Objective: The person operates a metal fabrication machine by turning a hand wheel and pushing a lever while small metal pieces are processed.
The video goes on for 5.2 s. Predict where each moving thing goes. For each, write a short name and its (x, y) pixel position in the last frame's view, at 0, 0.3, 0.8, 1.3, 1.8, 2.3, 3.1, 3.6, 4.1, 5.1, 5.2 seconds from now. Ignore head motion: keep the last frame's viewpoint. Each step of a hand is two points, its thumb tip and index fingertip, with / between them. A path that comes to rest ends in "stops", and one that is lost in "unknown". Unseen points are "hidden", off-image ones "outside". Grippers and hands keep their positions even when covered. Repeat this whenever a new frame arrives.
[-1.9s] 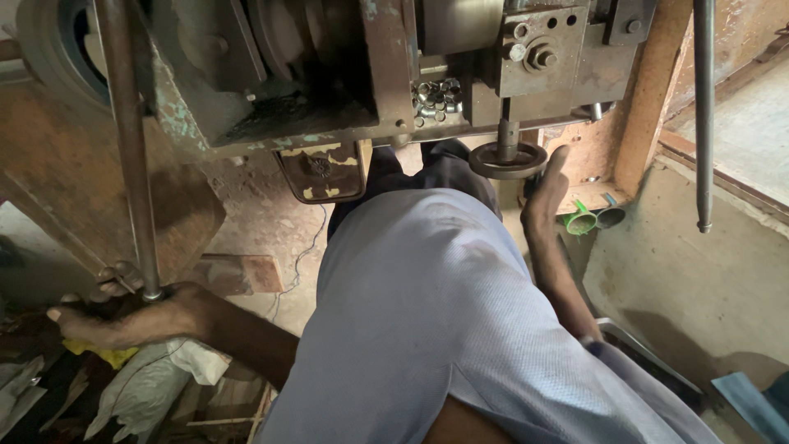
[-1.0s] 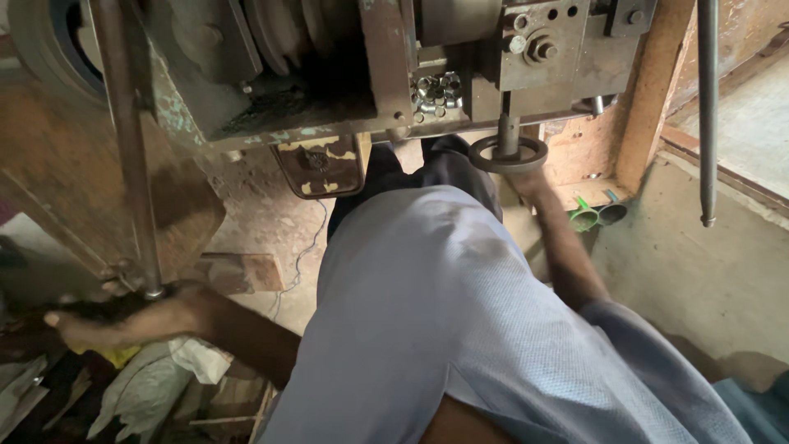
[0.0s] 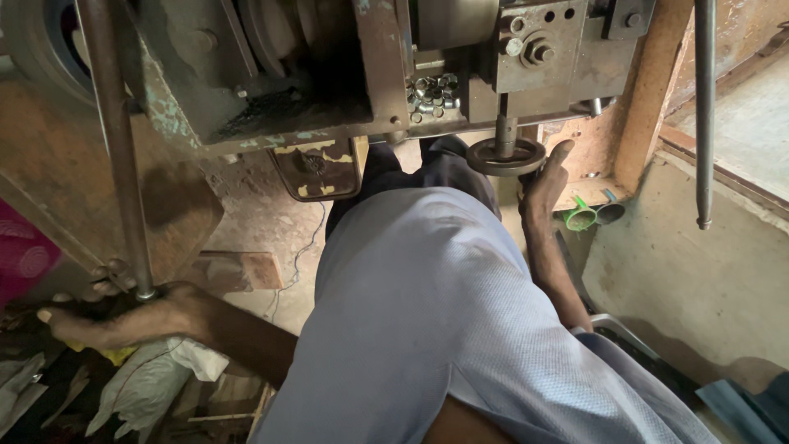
left hand: (57, 329)/(63, 294) (58, 329)/(63, 295) (105, 327)/(52, 310) (95, 321)/(60, 313) (56, 336)/(57, 295) (75, 338)/(47, 301) (165, 309)/(67, 322) (136, 291)/(68, 320) (70, 334)/(46, 301) (63, 327)/(61, 289) (69, 330)/(59, 294)
right hand: (572, 143)/(526, 167) (568, 141)/(527, 168) (519, 167)/(508, 169) (480, 163)/(477, 150) (480, 169)/(484, 157) (573, 144)/(526, 154) (525, 164)/(514, 176) (477, 171)/(481, 167) (483, 175)/(482, 170) (473, 162)/(475, 152) (486, 158)/(488, 155)

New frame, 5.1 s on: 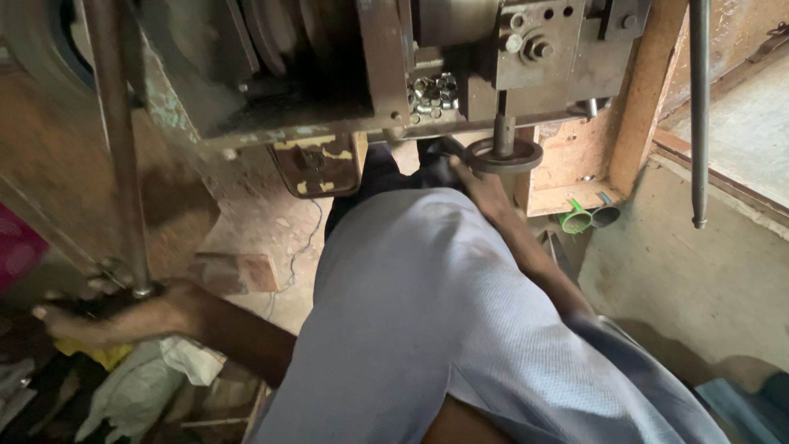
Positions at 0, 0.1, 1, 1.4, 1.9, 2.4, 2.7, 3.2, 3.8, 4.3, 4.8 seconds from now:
left hand: (55, 324)/(53, 287) (61, 328)/(51, 291) (62, 331)/(38, 300) (103, 327)/(42, 308) (51, 331)/(52, 287) (135, 304)/(58, 318) (105, 294)/(63, 308) (112, 326)/(42, 309) (153, 300)/(54, 319) (88, 315)/(46, 302) (131, 317)/(56, 316)
right hand: (470, 161)/(472, 152) (484, 158)/(485, 155) (510, 165)/(506, 159) (540, 152)/(510, 155) (570, 141)/(525, 162) (503, 166)/(500, 164) (469, 173)/(467, 160) (509, 174)/(505, 162) (568, 143)/(521, 159) (550, 149)/(515, 161) (493, 182)/(488, 191)

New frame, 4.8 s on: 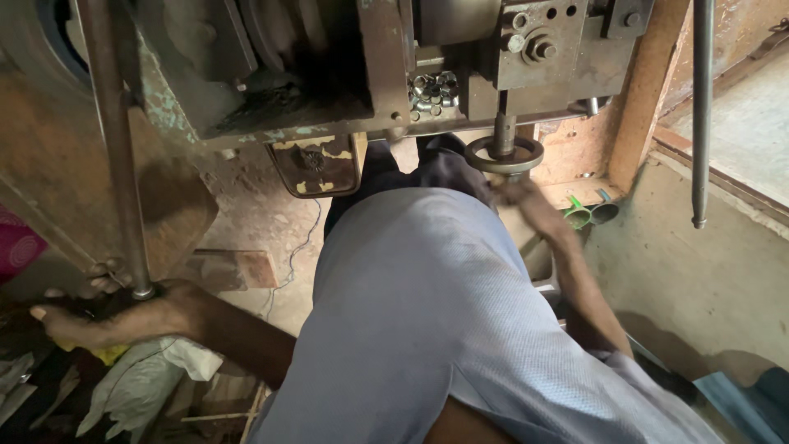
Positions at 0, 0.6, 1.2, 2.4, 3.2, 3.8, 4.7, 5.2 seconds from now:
long steel lever: (120, 147) (127, 146) (123, 141) (136, 152) (123, 140) (124, 138) (134, 146) (122, 139)
left hand: (132, 315)/(56, 313) (55, 324)/(48, 293) (123, 301)/(43, 310) (116, 296)/(63, 309) (108, 309)/(50, 311) (81, 323)/(54, 292) (125, 285)/(70, 308) (51, 322)/(65, 285)
right hand: (495, 182)/(490, 191) (498, 181)/(486, 177) (568, 145)/(525, 145) (478, 167)/(478, 166) (491, 166)/(484, 171) (574, 143)/(525, 154) (485, 168)/(481, 160) (507, 165)/(506, 154)

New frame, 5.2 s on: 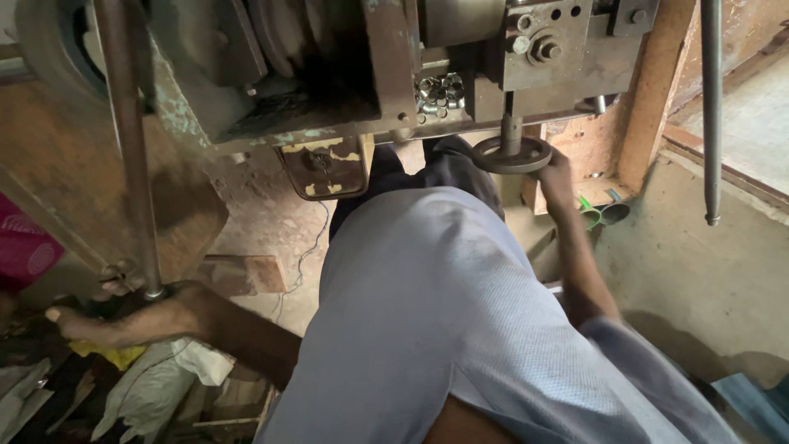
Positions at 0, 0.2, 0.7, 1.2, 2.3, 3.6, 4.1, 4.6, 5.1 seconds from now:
left hand: (67, 325)/(81, 289) (94, 332)/(66, 298) (77, 331)/(62, 290) (70, 320)/(72, 292) (151, 297)/(67, 318) (74, 320)/(76, 293) (99, 310)/(61, 305) (145, 306)/(65, 313) (64, 319)/(73, 289)
right hand: (512, 164)/(511, 153) (497, 167)/(494, 170) (575, 142)/(532, 163) (475, 164)/(476, 155) (500, 163)/(501, 152) (527, 179)/(517, 178) (479, 170)/(476, 161) (500, 167)/(492, 165) (576, 144)/(533, 166)

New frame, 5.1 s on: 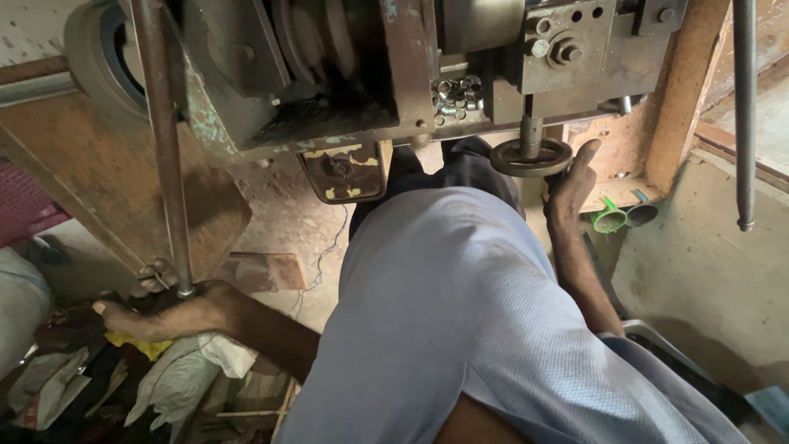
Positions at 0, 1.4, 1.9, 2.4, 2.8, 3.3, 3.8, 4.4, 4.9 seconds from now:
left hand: (103, 316)/(111, 288) (103, 317)/(102, 290) (98, 313)/(107, 291) (100, 315)/(114, 295) (110, 320)/(104, 287) (169, 276)/(120, 308) (125, 321)/(95, 295) (116, 321)/(107, 287) (150, 325)/(103, 296)
right hand: (599, 145)/(554, 167) (521, 182)/(511, 168) (563, 160)/(536, 160) (598, 142)/(555, 168) (504, 167)/(506, 155) (514, 162)/(504, 154) (528, 160)/(523, 152) (604, 142)/(551, 158) (541, 158)/(526, 168)

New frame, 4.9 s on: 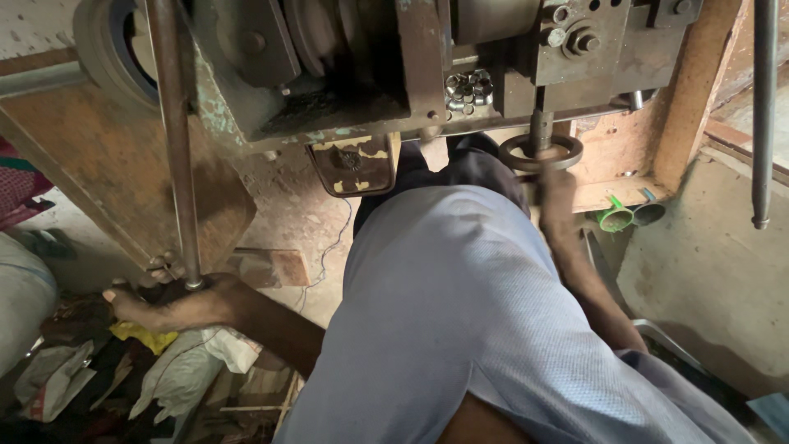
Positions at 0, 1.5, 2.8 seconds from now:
left hand: (157, 318)/(111, 289) (117, 319)/(108, 288) (132, 318)/(108, 292)
right hand: (549, 156)/(533, 166) (563, 151)/(537, 157) (519, 179)/(518, 181)

